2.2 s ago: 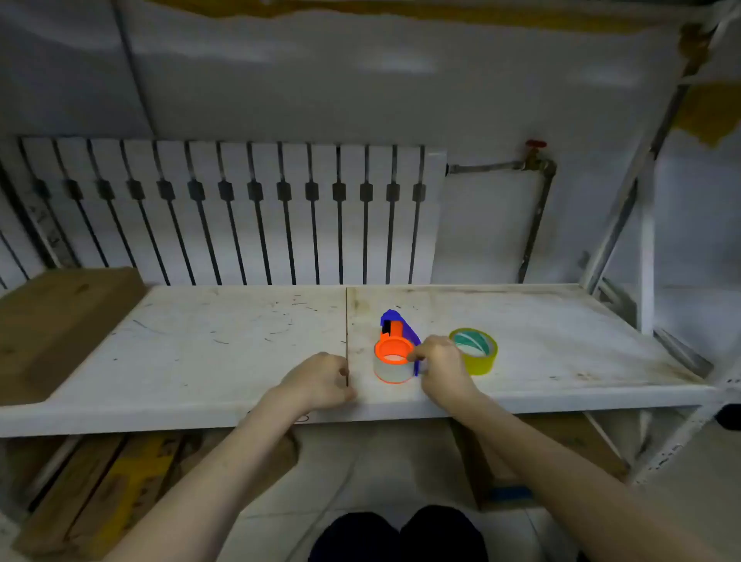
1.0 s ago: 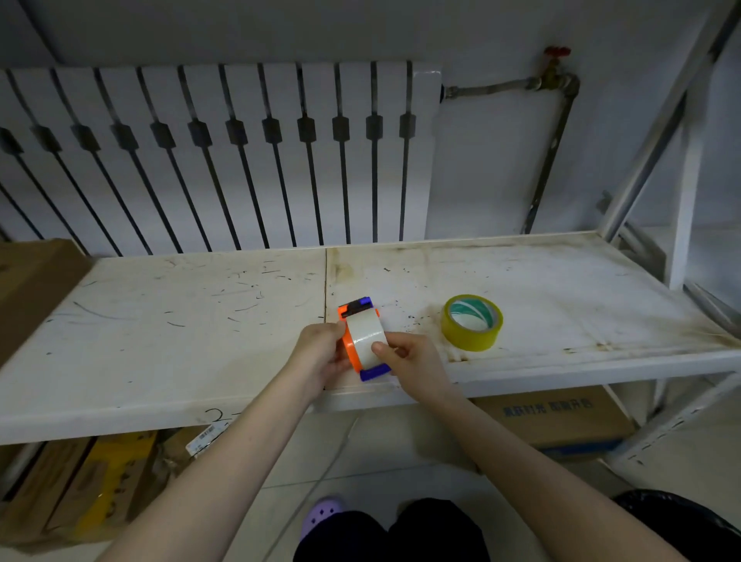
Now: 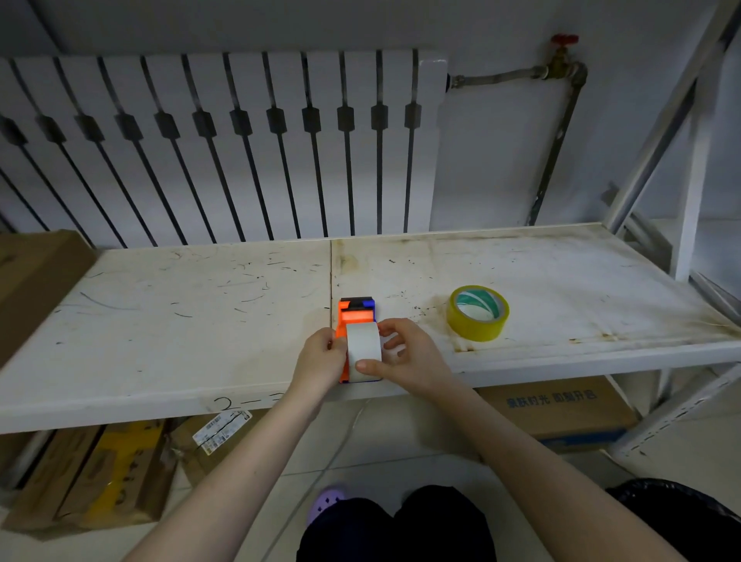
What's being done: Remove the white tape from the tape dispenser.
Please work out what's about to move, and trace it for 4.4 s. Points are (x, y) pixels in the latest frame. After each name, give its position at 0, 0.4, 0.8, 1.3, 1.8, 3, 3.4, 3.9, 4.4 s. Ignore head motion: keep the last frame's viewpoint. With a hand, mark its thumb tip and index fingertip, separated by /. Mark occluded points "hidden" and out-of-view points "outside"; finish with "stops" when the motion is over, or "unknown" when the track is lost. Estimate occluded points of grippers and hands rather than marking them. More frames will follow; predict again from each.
orange and blue tape dispenser: (357, 330) (355, 333) (356, 333) (354, 334) (354, 331) (362, 335) (348, 353) (347, 355) (340, 338)
white tape roll: (364, 350) (363, 352) (363, 353) (365, 355) (367, 371) (378, 371) (367, 363) (366, 361) (357, 334)
left hand: (340, 336)/(345, 349) (339, 337)/(344, 348) (339, 336)/(345, 345) (341, 343)/(347, 351) (341, 366)/(353, 369) (351, 355)/(355, 365) (348, 343)/(361, 358) (353, 337)/(333, 362) (351, 325)/(346, 343)
right hand: (357, 361)/(377, 324) (356, 364)/(371, 326) (361, 360)/(375, 326) (349, 350)/(366, 333) (341, 349)/(368, 333) (359, 343)/(399, 356) (344, 384)/(364, 359) (347, 380)/(368, 369) (359, 359)/(373, 360)

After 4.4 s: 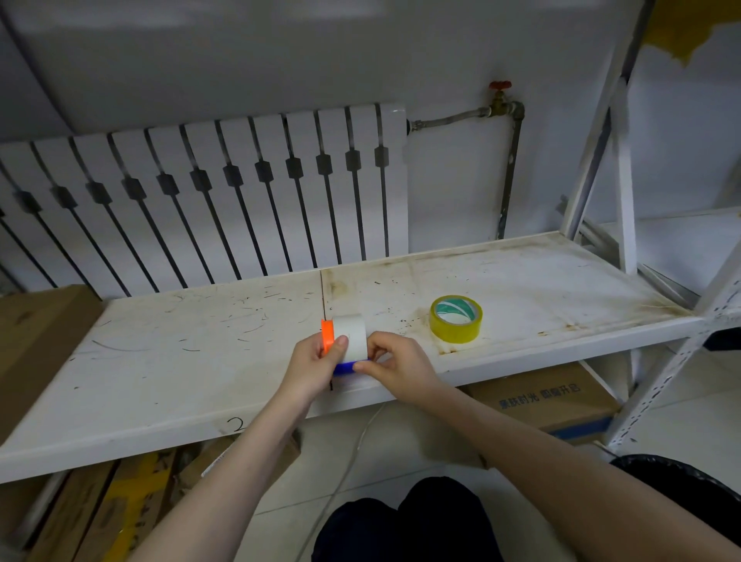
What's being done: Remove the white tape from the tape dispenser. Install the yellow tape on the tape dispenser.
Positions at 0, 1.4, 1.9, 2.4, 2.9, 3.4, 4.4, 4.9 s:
orange and blue tape dispenser: (336, 348) (338, 364) (345, 351) (366, 340) (391, 335) (390, 337) (371, 338) (370, 337)
white tape roll: (350, 340) (356, 346) (428, 299) (509, 290) (538, 295) stops
yellow tape roll: (455, 317) (455, 317) (455, 317) (455, 317) (455, 317) (455, 315) (411, 333) (388, 332)
left hand: (344, 335)/(342, 353) (338, 337)/(343, 340) (339, 365)/(341, 358) (365, 359)/(370, 348) (387, 358)/(394, 343) (378, 338)/(379, 343) (354, 334)/(355, 331) (360, 331)/(364, 332)
right hand: (353, 364)/(365, 362) (362, 362)/(363, 359) (441, 319)/(434, 313) (516, 304)/(511, 298) (529, 309)/(532, 292) (453, 328)/(451, 316) (421, 330)/(415, 334) (397, 335)/(392, 335)

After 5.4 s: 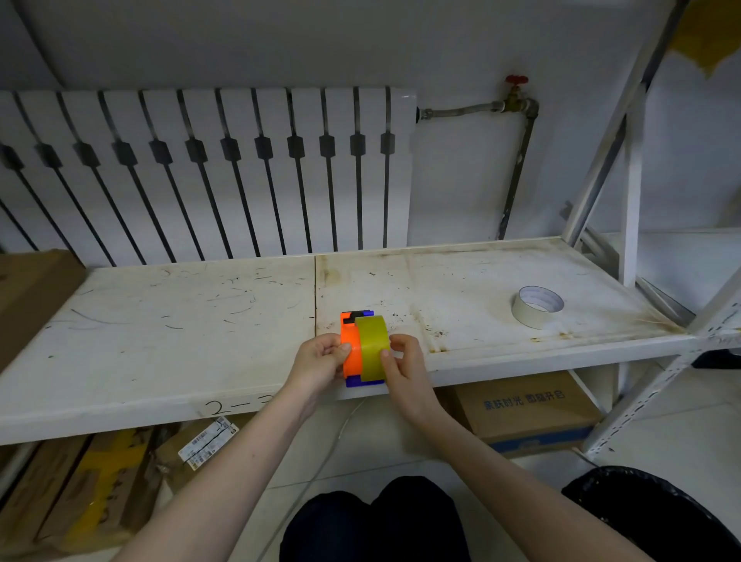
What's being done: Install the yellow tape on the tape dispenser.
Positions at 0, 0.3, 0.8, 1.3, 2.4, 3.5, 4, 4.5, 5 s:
orange and blue tape dispenser: (354, 348) (353, 349) (365, 344) (381, 337) (363, 346) (370, 335) (373, 337) (372, 343) (372, 349)
yellow tape roll: (373, 348) (370, 346) (370, 337) (367, 333) (362, 356) (359, 364) (357, 368) (358, 374) (354, 365)
left hand: (349, 341)/(354, 345) (341, 338)/(349, 349) (342, 333)/(350, 337) (348, 321)/(367, 321) (370, 363)/(362, 354) (354, 371)/(368, 358) (359, 357)/(359, 356) (359, 354)/(366, 355) (357, 337)/(363, 340)
right hand: (383, 347)/(386, 337) (369, 350)/(392, 325) (364, 347)/(389, 310) (361, 345)/(378, 307) (371, 342)/(371, 325) (356, 386)/(370, 341) (350, 397)/(364, 338) (352, 404)/(367, 341) (344, 388)/(363, 332)

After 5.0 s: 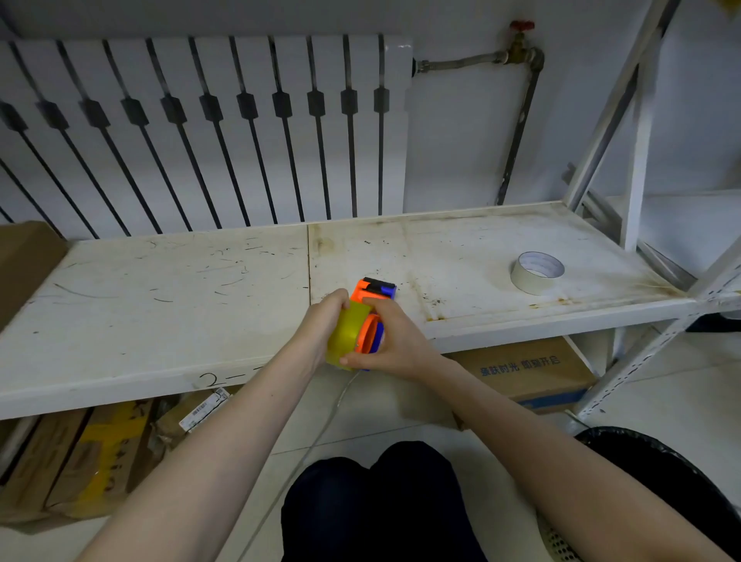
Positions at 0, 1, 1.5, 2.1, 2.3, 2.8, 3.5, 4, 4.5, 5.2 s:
orange and blue tape dispenser: (368, 317) (367, 319) (363, 335) stops
left hand: (352, 306)/(358, 308) (352, 311)/(356, 311) (340, 318)/(344, 318) (336, 326)/(354, 321) (336, 319)/(338, 325) (339, 311)/(346, 316) (340, 312)/(348, 316) (337, 319)/(340, 319) (337, 325)/(343, 320) (343, 319)/(348, 323)
right hand: (340, 358)/(359, 301) (341, 360)/(365, 300) (338, 371)/(354, 290) (341, 337)/(361, 303) (335, 360)/(359, 292) (340, 357)/(355, 297) (340, 338)/(352, 318) (332, 361)/(351, 299) (336, 353)/(353, 297) (336, 355)/(353, 302)

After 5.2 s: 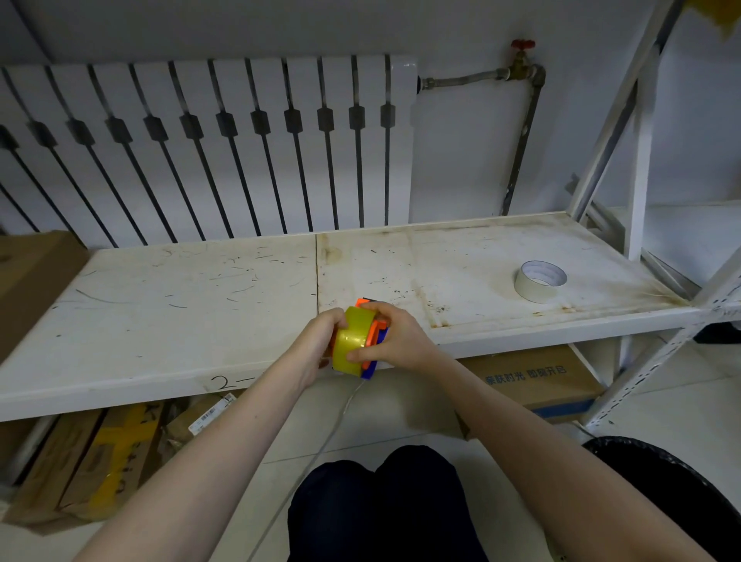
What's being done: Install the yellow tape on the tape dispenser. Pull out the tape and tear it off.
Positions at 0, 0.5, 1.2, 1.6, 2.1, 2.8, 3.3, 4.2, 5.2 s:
orange and blue tape dispenser: (372, 337) (362, 340) (359, 359) (363, 340) (362, 338) (372, 329) (375, 330) stops
yellow tape roll: (353, 340) (354, 347) (348, 346) (351, 323) (344, 319) (353, 320) (355, 320) (360, 322) (358, 326)
left hand: (350, 324)/(354, 328) (358, 354)/(368, 343) (367, 350)/(345, 327) (368, 326)/(350, 296) (362, 320)/(347, 317) (369, 327)/(351, 303) (362, 320)/(346, 298) (369, 323)/(352, 307) (371, 328)/(356, 285)
right hand: (342, 359)/(359, 308) (352, 324)/(350, 322) (364, 295)/(359, 300) (369, 274)/(365, 278) (347, 271)/(340, 274) (410, 242)/(405, 245) (403, 256)/(409, 253) (354, 223)/(354, 219) (433, 300)/(437, 299)

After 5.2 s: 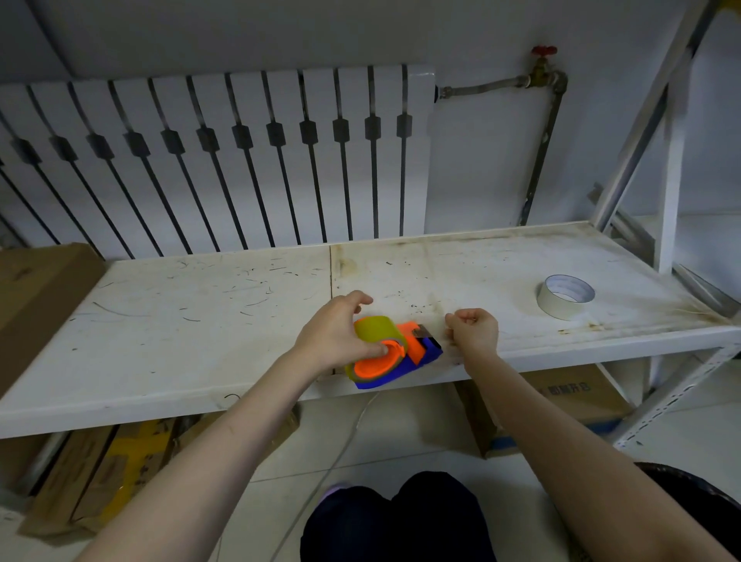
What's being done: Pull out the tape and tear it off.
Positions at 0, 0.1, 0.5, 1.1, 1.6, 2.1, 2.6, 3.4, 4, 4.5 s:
orange and blue tape dispenser: (394, 355) (395, 355) (396, 354) (383, 354) (379, 357) (378, 360) (377, 362) (378, 361) (379, 359) (379, 353)
yellow tape roll: (375, 345) (379, 343) (380, 343) (330, 327) (323, 332) stops
left hand: (389, 349)/(373, 303) (402, 350)/(388, 302) (394, 345)/(386, 312) (376, 350)/(406, 323) (385, 343)/(399, 341) (395, 347)/(399, 344) (395, 347)/(392, 348) (395, 340)/(391, 345) (396, 336)/(393, 334) (388, 327)/(387, 330)
right hand: (452, 316)/(456, 315) (452, 317)/(457, 316) (449, 317)/(454, 316) (447, 330)/(452, 332) (448, 336)/(454, 337) (437, 349)/(457, 353) (432, 356)/(451, 356) (436, 349)/(453, 354) (438, 334)/(447, 338) (436, 320)/(440, 323)

